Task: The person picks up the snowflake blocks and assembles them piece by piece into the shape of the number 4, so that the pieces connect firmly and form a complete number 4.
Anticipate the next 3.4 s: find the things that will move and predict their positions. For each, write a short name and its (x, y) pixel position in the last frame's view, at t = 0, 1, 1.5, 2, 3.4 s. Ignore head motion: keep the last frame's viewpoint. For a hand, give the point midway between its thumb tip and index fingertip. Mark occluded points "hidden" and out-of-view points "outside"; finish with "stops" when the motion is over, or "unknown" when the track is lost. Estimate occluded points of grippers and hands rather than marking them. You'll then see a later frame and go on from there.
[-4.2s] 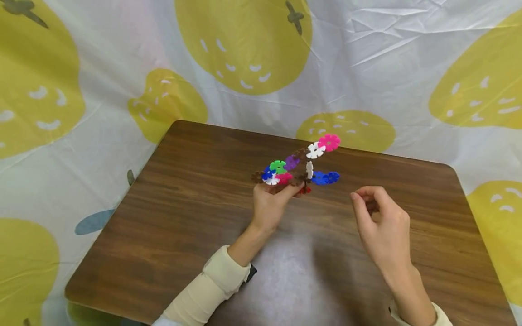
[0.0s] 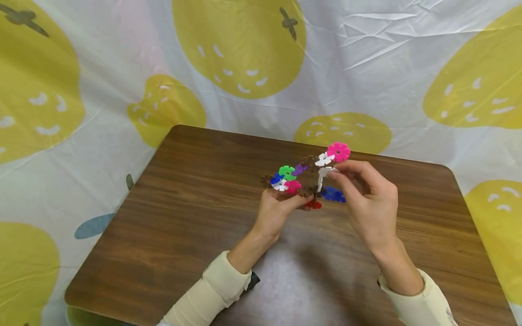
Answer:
multicolored snowflake block assembly: hidden (304, 178) (304, 180) (304, 182) (310, 187)
light gray snowflake block: hidden (319, 173) (318, 174) (319, 177) (327, 183)

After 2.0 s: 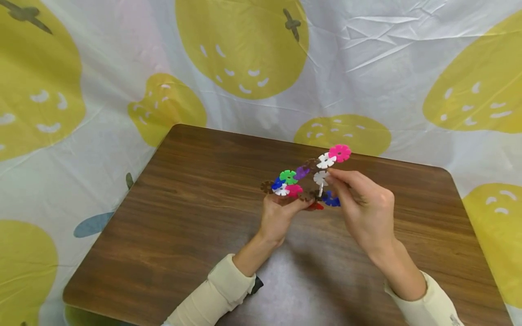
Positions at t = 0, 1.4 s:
left hand: (309, 190) (313, 201)
right hand: (327, 175) (349, 164)

